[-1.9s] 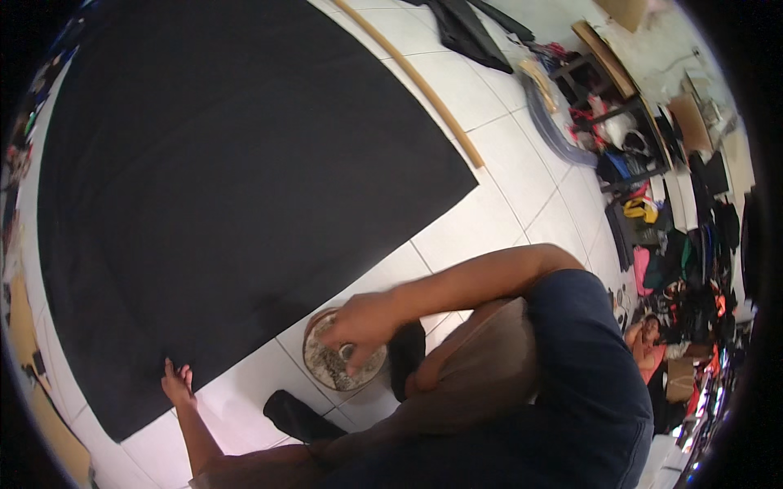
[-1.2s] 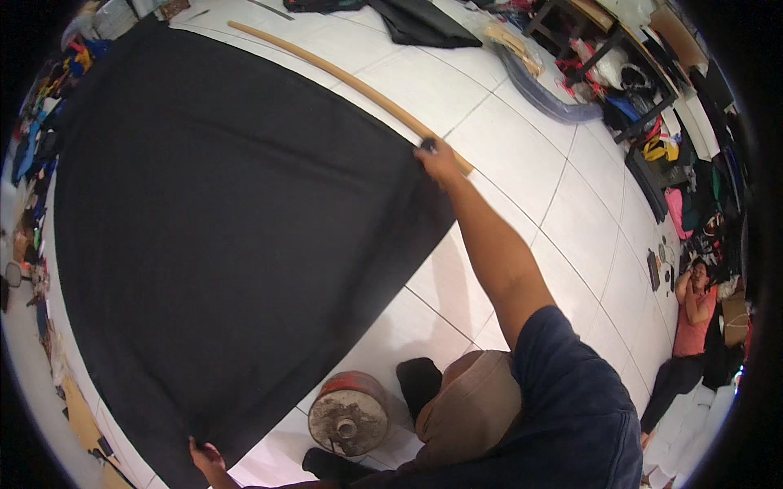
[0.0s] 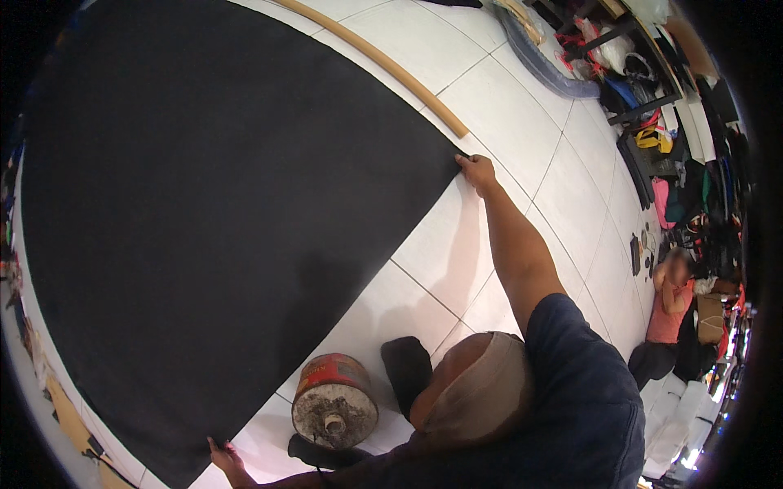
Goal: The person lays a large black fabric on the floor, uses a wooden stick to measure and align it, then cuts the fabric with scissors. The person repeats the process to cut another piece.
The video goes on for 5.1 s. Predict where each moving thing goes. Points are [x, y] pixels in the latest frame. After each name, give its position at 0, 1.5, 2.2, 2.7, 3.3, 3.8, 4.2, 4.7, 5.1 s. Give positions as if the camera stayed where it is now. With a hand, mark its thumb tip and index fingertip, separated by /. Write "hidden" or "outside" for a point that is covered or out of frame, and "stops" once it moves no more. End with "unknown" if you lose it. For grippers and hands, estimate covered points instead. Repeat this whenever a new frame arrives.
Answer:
large black fabric sheet: [208, 202] [213, 253] [137, 317] [111, 348] [123, 323] [167, 302] [169, 309] [166, 307] [86, 107]
left hand: [205, 437]/[210, 436] [214, 437]/[220, 440] [220, 424]/[228, 428] [158, 479]/[161, 479] [190, 475]/[199, 478] [189, 469]/[197, 469] [191, 477]/[198, 479] [185, 481]/outside [218, 411]/[192, 414]
right hand: [451, 157]/[459, 169] [351, 276]/[335, 261] [352, 294]/[332, 280] [353, 305]/[335, 276] [365, 310]/[344, 274] [376, 298]/[350, 271] [375, 297]/[343, 274] [370, 311]/[338, 286] [361, 315]/[329, 292]

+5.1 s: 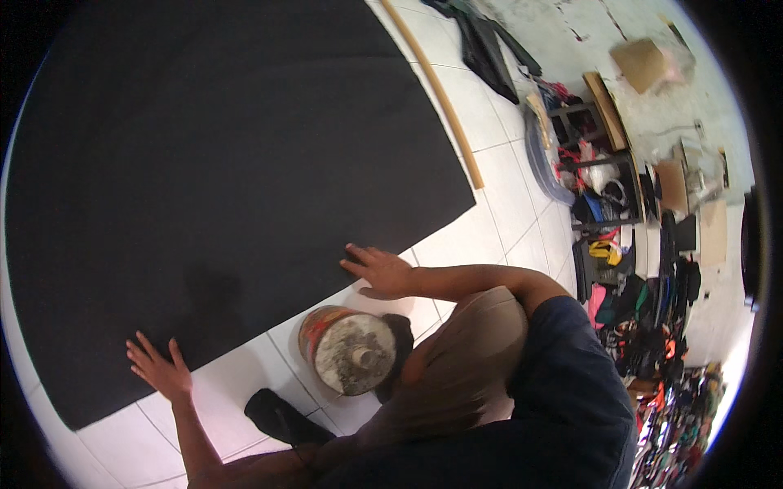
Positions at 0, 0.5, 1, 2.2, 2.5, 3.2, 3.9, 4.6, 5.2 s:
cement-filled red can weight: [349, 350] [341, 354] [338, 303] [294, 240] stops
left hand: [166, 341]/[135, 333] [178, 347]/[132, 335] [193, 367]/[134, 332] [367, 459]/[325, 443] [512, 169]/[466, 171] [544, 167]/[527, 145] outside outside outside
right hand: [364, 291]/[344, 261] [359, 365]/[334, 343] [344, 319]/[338, 300] [505, 390]/[493, 376] [579, 356]/[566, 365] [604, 206]/[598, 216] [548, 69]/[551, 78] outside outside

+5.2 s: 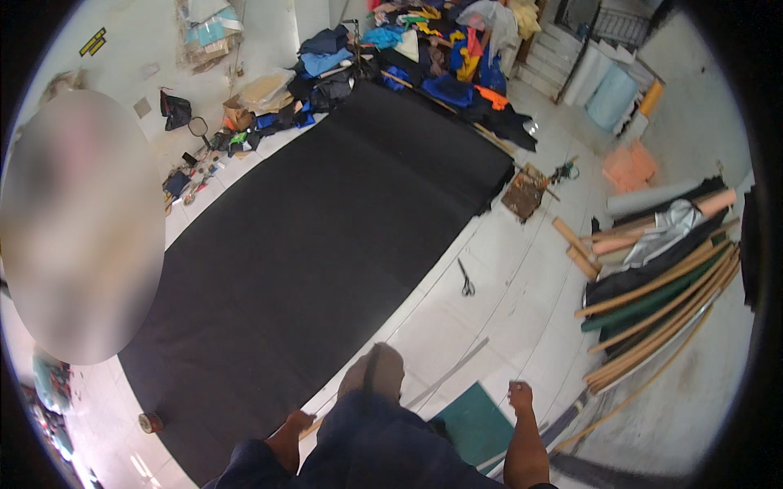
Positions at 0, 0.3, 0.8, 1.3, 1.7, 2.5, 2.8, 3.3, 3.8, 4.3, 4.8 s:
large black fabric sheet: [306, 251] [306, 251] [306, 251] [306, 251] [306, 251] [367, 262] [352, 271] [371, 278] [381, 273] [379, 272] [349, 287]
left hand: [320, 414]/[311, 420] [373, 362]/[364, 366] [464, 325]/[453, 327] [483, 353]/[483, 357] [347, 367]/[341, 370] [338, 359]/[342, 366] [321, 358]/[324, 361] [342, 363]/[345, 368] [343, 367]/[345, 372] [346, 368]/[342, 374] [347, 365]/[350, 367]
right hand: [512, 387]/[512, 389] [479, 298]/[480, 296] [495, 299]/[495, 295] [523, 333]/[523, 339] [443, 252]/[448, 255] [432, 211]/[432, 210] [434, 193]/[432, 190] [445, 242]/[450, 245] [446, 246]/[453, 249] [450, 243]/[456, 248] [423, 275]/[420, 269]

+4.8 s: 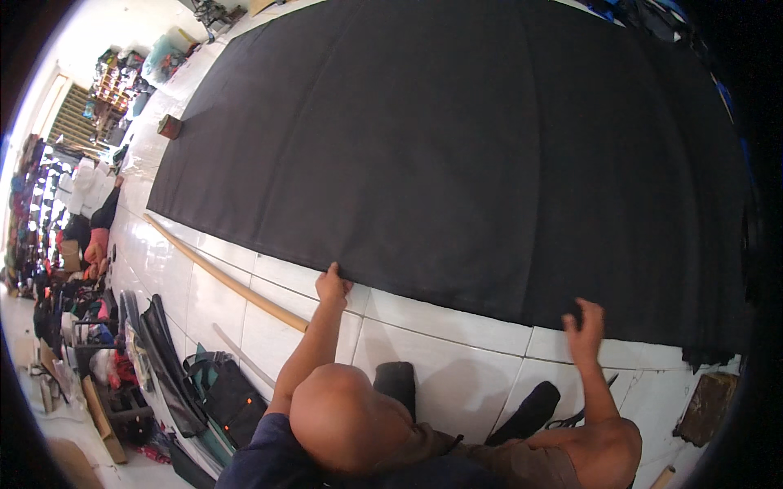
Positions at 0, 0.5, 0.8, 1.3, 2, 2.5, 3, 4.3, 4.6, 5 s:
large black fabric sheet: [447, 153] [414, 142] [400, 146] stops
long tan stick: [220, 276] [220, 276] [220, 276] [246, 263] [320, 178] [492, 96] [613, 130] [286, 174] [290, 155] [250, 185]
left hand: [339, 262]/[341, 268] [367, 266]/[368, 275] [347, 267]/[329, 271] [339, 286]/[334, 292] [359, 234]/[328, 225] [369, 246]/[340, 230] [389, 265]/[355, 244] [300, 226]/[280, 225] [323, 207]/[297, 208] [320, 209]/[294, 208]
right hand: [573, 320]/[583, 307] [547, 331]/[545, 319] [577, 351]/[580, 337] [452, 307]/[455, 282] [493, 265]/[493, 242] [575, 262]/[588, 244] [611, 300]/[626, 292] [447, 250]/[444, 225] [414, 212]/[408, 187] [379, 196]/[363, 177]

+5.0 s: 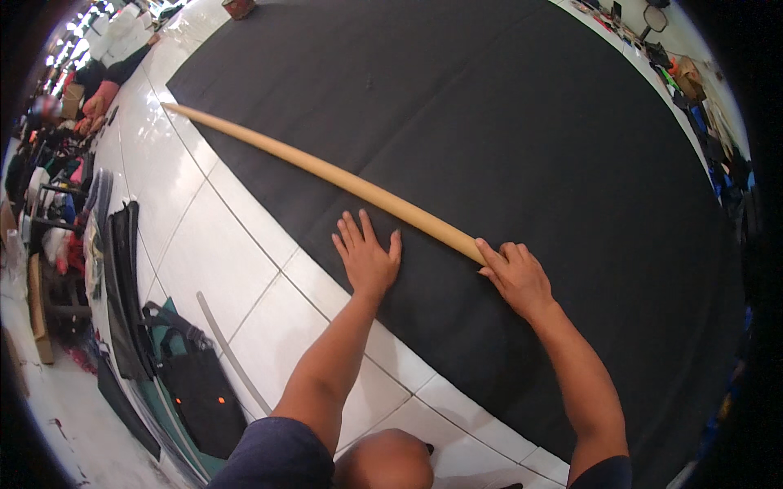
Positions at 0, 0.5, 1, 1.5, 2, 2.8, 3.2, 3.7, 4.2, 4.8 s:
long tan stick: [330, 174] [427, 94] [460, 42] [495, 40] [515, 109] [478, 54] [478, 54] [478, 54] [571, 205] [680, 351]
right hand: [485, 274]/[481, 242] [563, 244]/[567, 218] [517, 142]/[524, 126] [547, 140]/[553, 126] [551, 296]/[568, 273] [388, 94]/[390, 90] [338, 125]/[343, 132] [404, 186]/[423, 163] [539, 361]/[560, 348] [593, 432]/[606, 434]

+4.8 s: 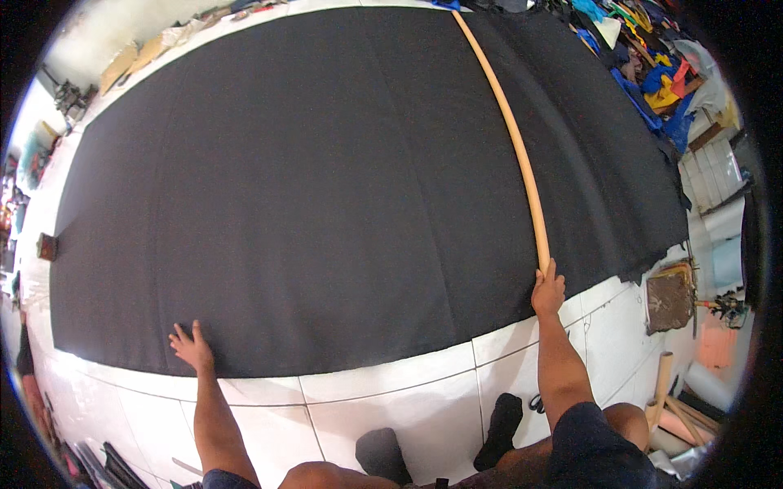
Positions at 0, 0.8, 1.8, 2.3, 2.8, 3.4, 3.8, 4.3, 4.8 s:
large black fabric sheet: [349, 183] [349, 183] [349, 183] [291, 185] [292, 179] [310, 181] stops
long tan stick: [515, 138] [281, 306] [195, 420] [175, 418] [175, 418] [170, 401] [158, 430] [191, 441] [191, 441]
black scissors: [538, 402] [538, 402] [538, 402] [538, 402] [538, 402] [538, 402] [543, 396] [547, 391] [550, 386]
left hand: [198, 322]/[177, 324] [301, 378]/[277, 365] [203, 396]/[193, 407] [240, 349]/[236, 359] [247, 349]/[255, 355] [243, 391]/[222, 392] [250, 438]/[231, 442] [294, 359]/[283, 331] [454, 348]/[456, 327]
right hand: [539, 273]/[555, 260] [431, 324]/[422, 302] [462, 313]/[467, 291] [545, 280]/[542, 264] [535, 287]/[533, 275] [503, 284]/[502, 275] [494, 262]/[493, 255] [491, 243]/[491, 237] [534, 406]/[542, 402]

